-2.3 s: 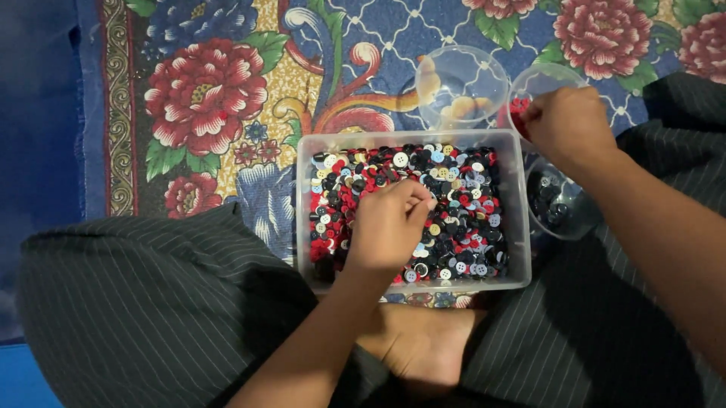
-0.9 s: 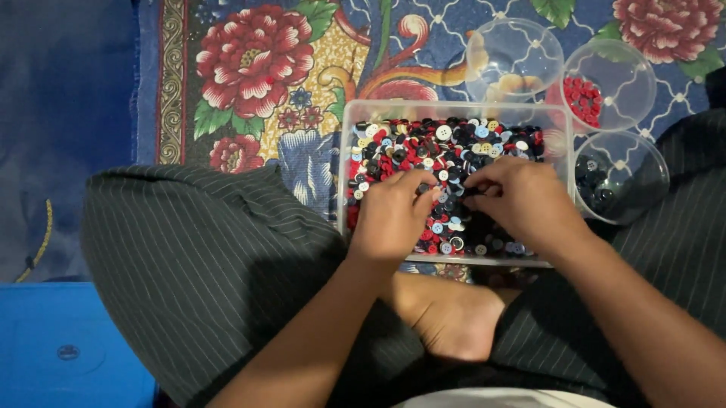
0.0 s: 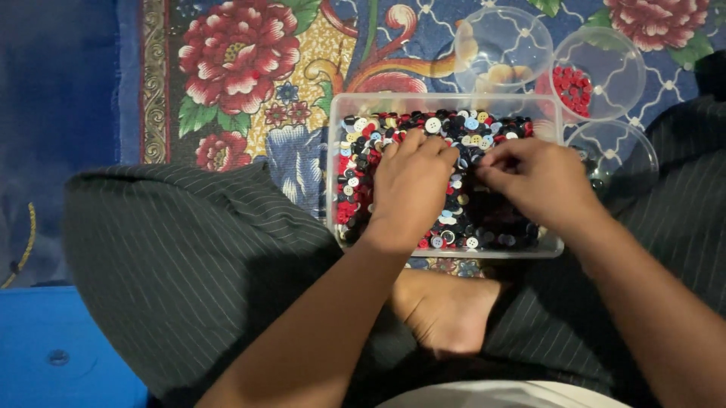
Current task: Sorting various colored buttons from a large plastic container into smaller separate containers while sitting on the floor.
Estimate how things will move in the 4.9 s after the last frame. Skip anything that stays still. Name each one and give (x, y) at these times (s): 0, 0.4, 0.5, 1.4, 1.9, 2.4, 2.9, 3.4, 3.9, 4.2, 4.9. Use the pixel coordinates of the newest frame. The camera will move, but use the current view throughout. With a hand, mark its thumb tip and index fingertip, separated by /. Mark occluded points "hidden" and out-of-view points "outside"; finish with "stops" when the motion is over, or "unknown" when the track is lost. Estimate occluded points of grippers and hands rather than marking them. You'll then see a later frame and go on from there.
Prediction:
left hand: (442, 169)/(447, 158) (437, 170)/(449, 157) (436, 171)/(447, 157) (441, 152)/(455, 149) (437, 159)/(438, 149) (441, 156)/(438, 158) (447, 165)/(436, 167) (437, 183)/(445, 179) (448, 172)/(447, 169) (448, 168)/(444, 167) (442, 170)/(441, 168)
right hand: (488, 177)/(490, 169) (499, 167)/(503, 169) (503, 161)/(510, 166) (488, 179)/(496, 173) (506, 158)/(497, 152) (458, 176)/(462, 162) (503, 155)/(504, 157) (506, 160)/(495, 163) (466, 206)/(470, 191) (465, 203)/(463, 192) (517, 154)/(488, 159)

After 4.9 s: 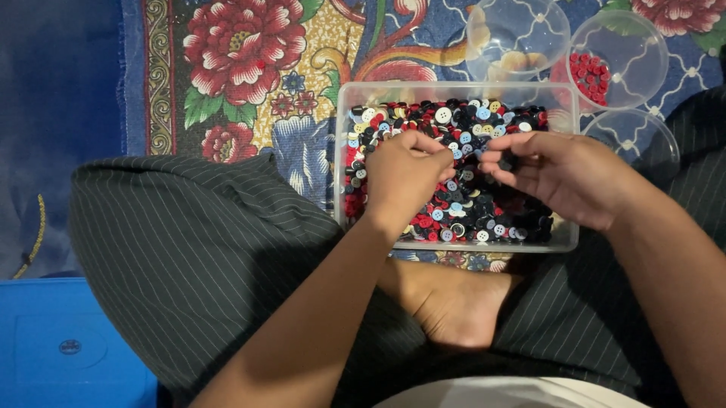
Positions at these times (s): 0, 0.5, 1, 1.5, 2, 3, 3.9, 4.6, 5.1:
small bunch of black buttons: hidden hidden hidden (454, 175) (445, 168) hidden hidden (438, 177) (432, 174)
small bunch of black buttons: (507, 161) (512, 168) (516, 175) (520, 181) (520, 181) hidden hidden (513, 188) hidden
left hand: (444, 159)/(443, 157) (461, 169)/(464, 161) (457, 197)/(458, 189) (466, 180)/(464, 179) (470, 171)/(465, 178) (445, 176)/(445, 179) (453, 163)/(459, 161) (454, 182)/(461, 185) (457, 184)/(454, 185)
right hand: (522, 142)/(492, 148) (516, 165)/(500, 162) (497, 209)/(491, 192) (526, 172)/(507, 170) (526, 174)/(506, 168) (496, 230)/(490, 222) (482, 223)/(483, 211) (518, 176)/(509, 159) (500, 198)/(498, 197)

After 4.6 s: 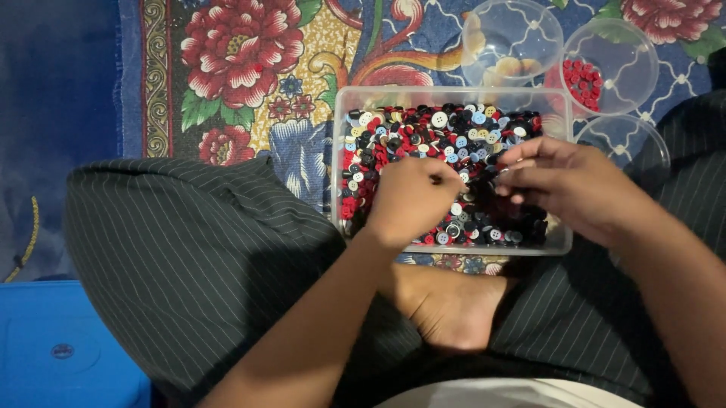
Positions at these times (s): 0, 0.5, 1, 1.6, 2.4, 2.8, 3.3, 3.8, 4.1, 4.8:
small bunch of black buttons: (436, 179) (429, 176) (422, 174) hidden hidden hidden hidden (444, 179) (449, 177) (462, 166)
left hand: (451, 184)/(458, 187) (454, 186)/(451, 187) (443, 182)/(444, 180) (441, 225)/(452, 225) (434, 180)/(442, 186) (450, 197)/(442, 187) (445, 181)/(442, 183) (444, 188)/(455, 189) (480, 184)/(461, 184) (473, 170)/(473, 173)
right hand: (514, 178)/(506, 162) (496, 200)/(495, 199) (475, 208)/(481, 206) (514, 182)/(496, 185) (472, 237)/(474, 226) (516, 184)/(507, 177) (512, 173)/(497, 168) (479, 193)/(490, 181) (501, 181)/(496, 184) (521, 166)/(520, 167)

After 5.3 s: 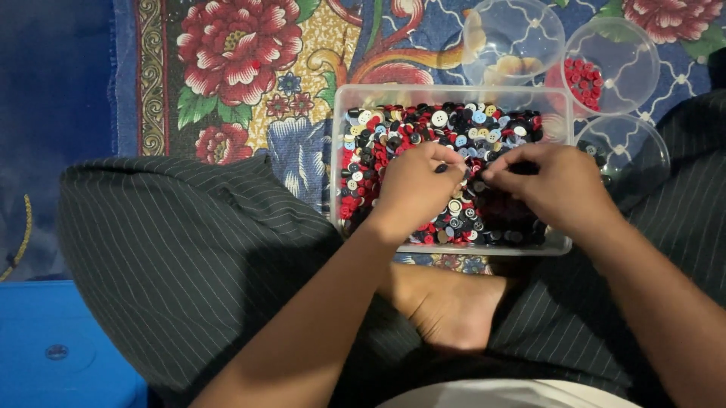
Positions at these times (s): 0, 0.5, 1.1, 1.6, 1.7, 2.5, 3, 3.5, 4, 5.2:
small bunch of black buttons: (441, 169) (440, 170) (452, 169) (447, 170) (446, 171) (439, 173) (438, 173) (445, 178) (447, 183) hidden
small bunch of black buttons: hidden hidden hidden hidden hidden (507, 190) (519, 177) hidden hidden hidden
left hand: (456, 172)/(458, 166) (468, 170)/(456, 177) (478, 168)/(464, 175) (462, 197)/(459, 183) (456, 199)/(457, 190) (455, 180)/(464, 178) (463, 176)/(461, 180) (466, 184)/(457, 187) (464, 182)/(460, 193) (650, 147)/(637, 154)
right hand: (495, 181)/(496, 176) (497, 177)/(497, 175) (494, 164)/(504, 156) (494, 156)/(498, 160) (494, 151)/(496, 156) (504, 177)/(485, 178) (499, 186)/(487, 183) (478, 215)/(485, 204) (506, 196)/(507, 192) outside

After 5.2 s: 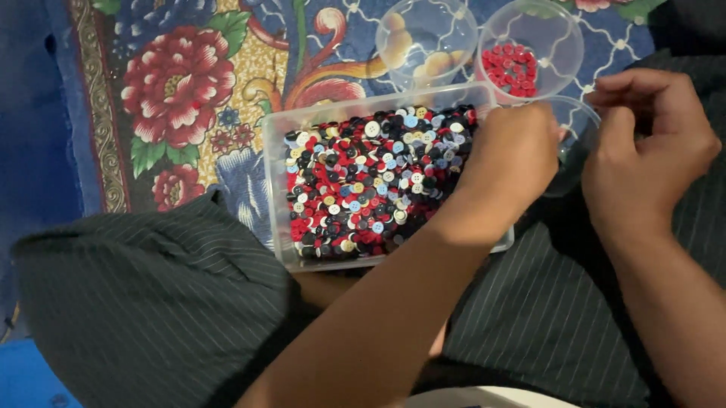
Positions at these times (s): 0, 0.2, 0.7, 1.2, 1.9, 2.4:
left hand: (552, 136)/(545, 144) (562, 139)/(571, 136) (538, 149)/(574, 91) (393, 209)/(394, 183) (380, 209)/(379, 193) (377, 201)/(384, 193)
right hand: (622, 112)/(612, 87) (621, 110)/(612, 88) (611, 106)/(601, 81) (434, 214)/(412, 187) (408, 206)/(393, 191) (398, 197)/(390, 187)

